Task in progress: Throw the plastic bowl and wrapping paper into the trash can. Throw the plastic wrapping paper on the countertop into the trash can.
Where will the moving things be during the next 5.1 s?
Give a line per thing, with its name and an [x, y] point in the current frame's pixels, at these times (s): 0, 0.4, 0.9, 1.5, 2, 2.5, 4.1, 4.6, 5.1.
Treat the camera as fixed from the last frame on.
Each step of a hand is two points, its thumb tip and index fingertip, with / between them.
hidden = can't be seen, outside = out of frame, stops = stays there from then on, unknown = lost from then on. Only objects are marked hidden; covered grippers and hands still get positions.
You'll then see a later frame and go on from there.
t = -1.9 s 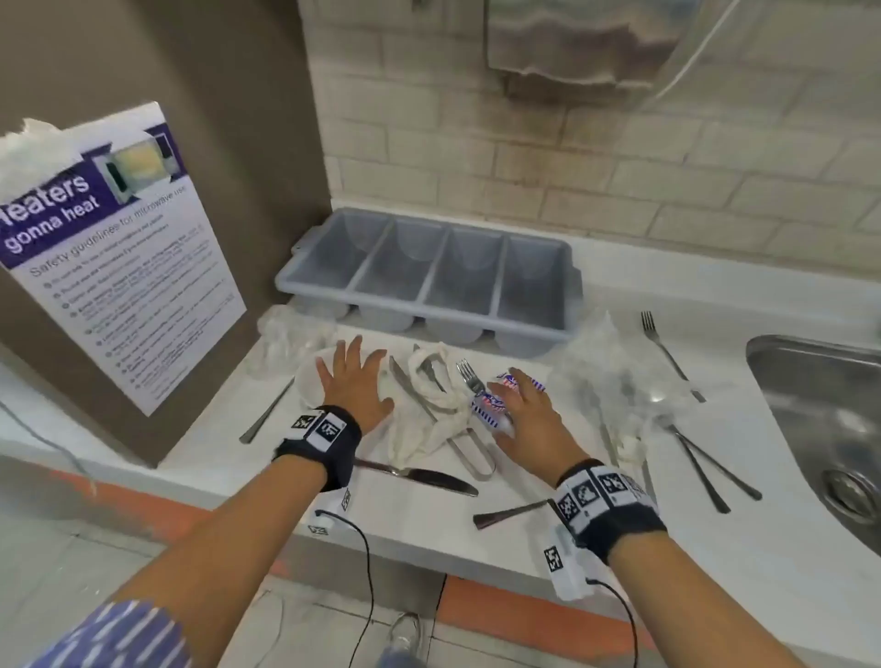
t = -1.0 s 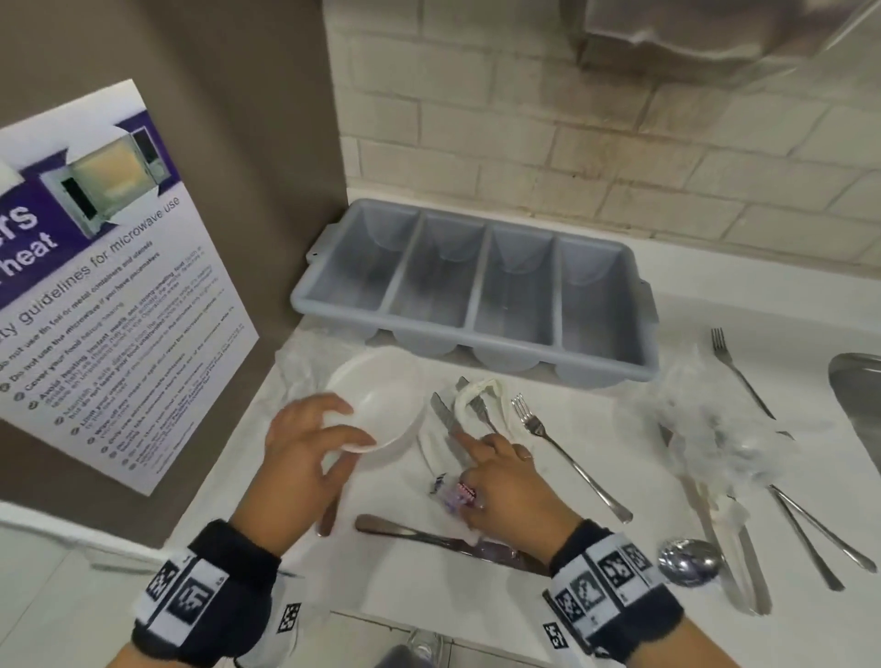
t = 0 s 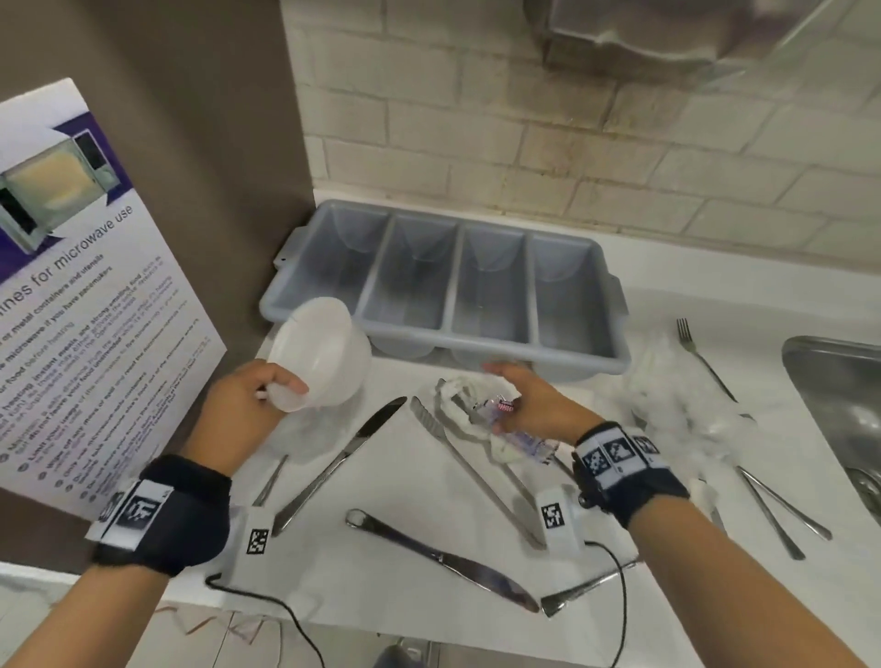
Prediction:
white plastic bowl: [319, 354] [342, 357] [678, 421] outside outside outside hidden hidden hidden
purple wrapper with crumpled white paper: [489, 416] [479, 413] outside outside outside outside hidden hidden outside
crumpled clear plastic wrap: [674, 406] [674, 406] [674, 406] [674, 406] [674, 406] [674, 406] [674, 406] [673, 377] outside
left hand: [287, 404]/[303, 400] [305, 407]/[324, 405] [605, 458]/[692, 482] outside outside outside unknown
right hand: [501, 428]/[482, 368] [493, 415]/[471, 400] outside outside outside outside unknown

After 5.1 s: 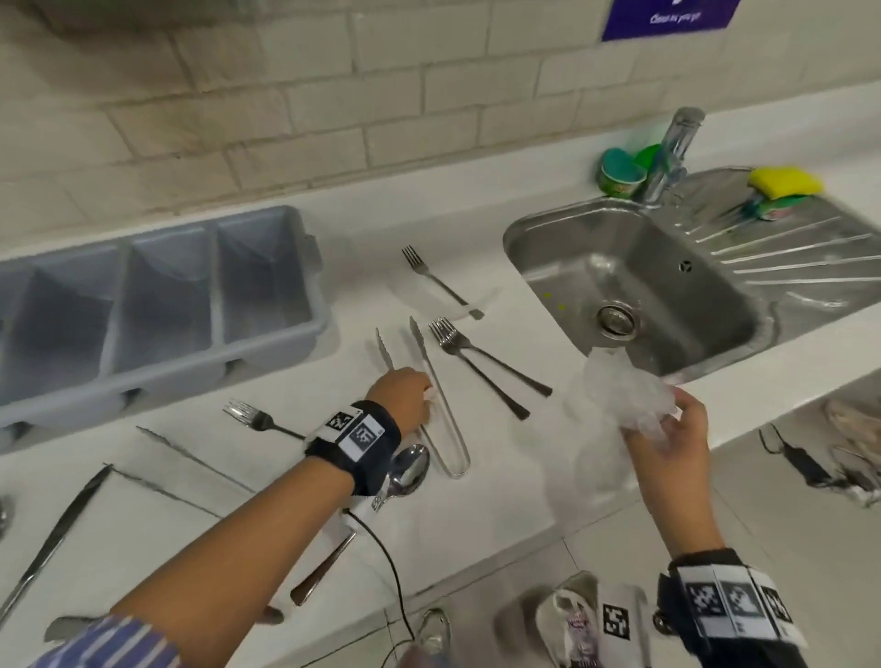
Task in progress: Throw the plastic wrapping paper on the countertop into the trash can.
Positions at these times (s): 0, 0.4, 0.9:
crumpled clear plastic wrap: [617, 410] [667, 508] [700, 613]
small white wrapper scraps: [428, 395] [470, 298] [549, 318]
left hand: [421, 407]/[423, 411] [458, 301]/[465, 301] [540, 323]/[563, 305]
right hand: [625, 419]/[655, 389] [685, 519]/[715, 482] [725, 618]/[762, 577]

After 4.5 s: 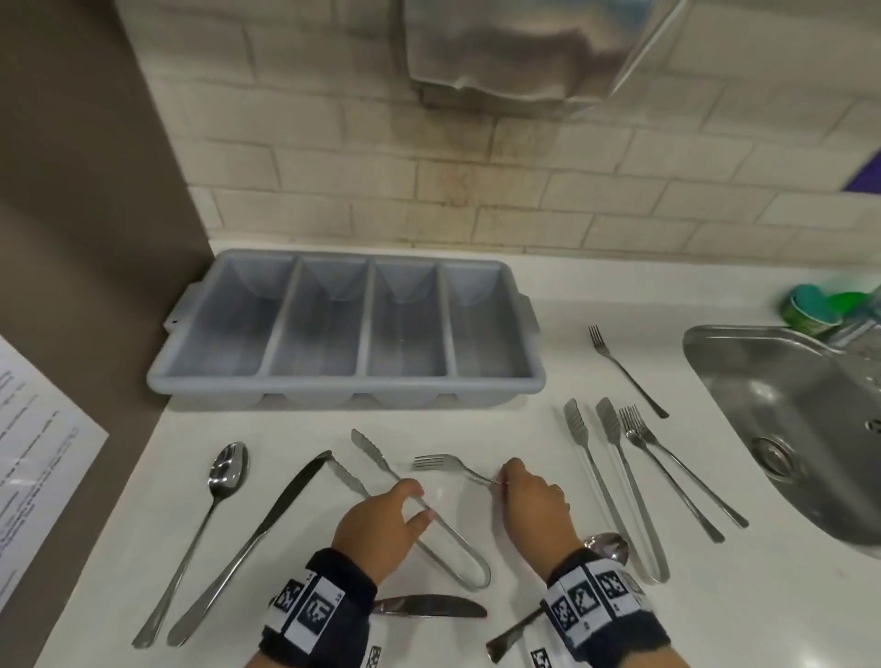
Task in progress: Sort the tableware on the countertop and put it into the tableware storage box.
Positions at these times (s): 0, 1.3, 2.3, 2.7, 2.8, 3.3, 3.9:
metal fork: [458, 468] [471, 338] stops
metal tongs: [417, 512] [411, 319] [400, 323] stops
metal tongs: [618, 488] [618, 488] [426, 311] [408, 313] [407, 312] [407, 327] [407, 327]
table knife: [420, 606] [420, 606] [414, 628] [387, 555] [355, 493] [312, 302] [345, 337]
round metal spoon: [551, 601] [551, 601] [551, 601] [551, 601] [551, 601] [552, 603] [569, 554]
left hand: [432, 507]/[426, 490] [426, 330]/[425, 317] [374, 619]/[367, 604] [351, 594]/[348, 592] [320, 546]/[321, 541] [315, 327]/[316, 316] [332, 334]/[345, 321]
right hand: [504, 500]/[506, 496] [635, 528]/[655, 488] [423, 324]/[437, 319] [380, 333]/[406, 340] [388, 342]/[406, 334] [531, 533]/[585, 559] [553, 542]/[569, 560]

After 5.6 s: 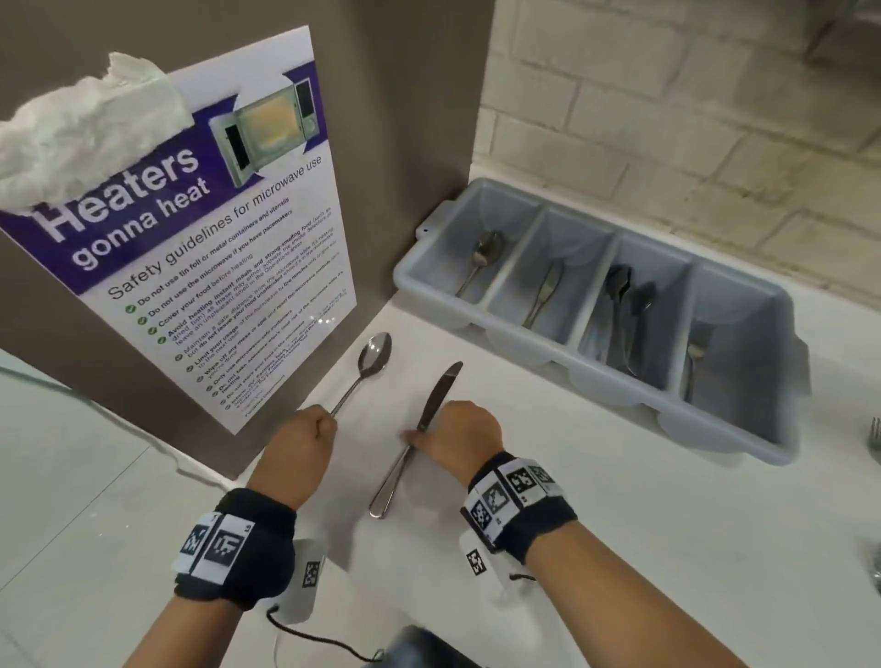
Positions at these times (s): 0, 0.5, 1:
long metal spoon: [354, 383] [481, 230] [491, 255]
long table knife: [416, 439] [523, 447] [600, 298]
left hand: [321, 420]/[327, 438] [452, 252]/[457, 255] [461, 275]/[474, 269]
right hand: [403, 431]/[434, 437] [515, 453]/[524, 455] [582, 329]/[582, 307]

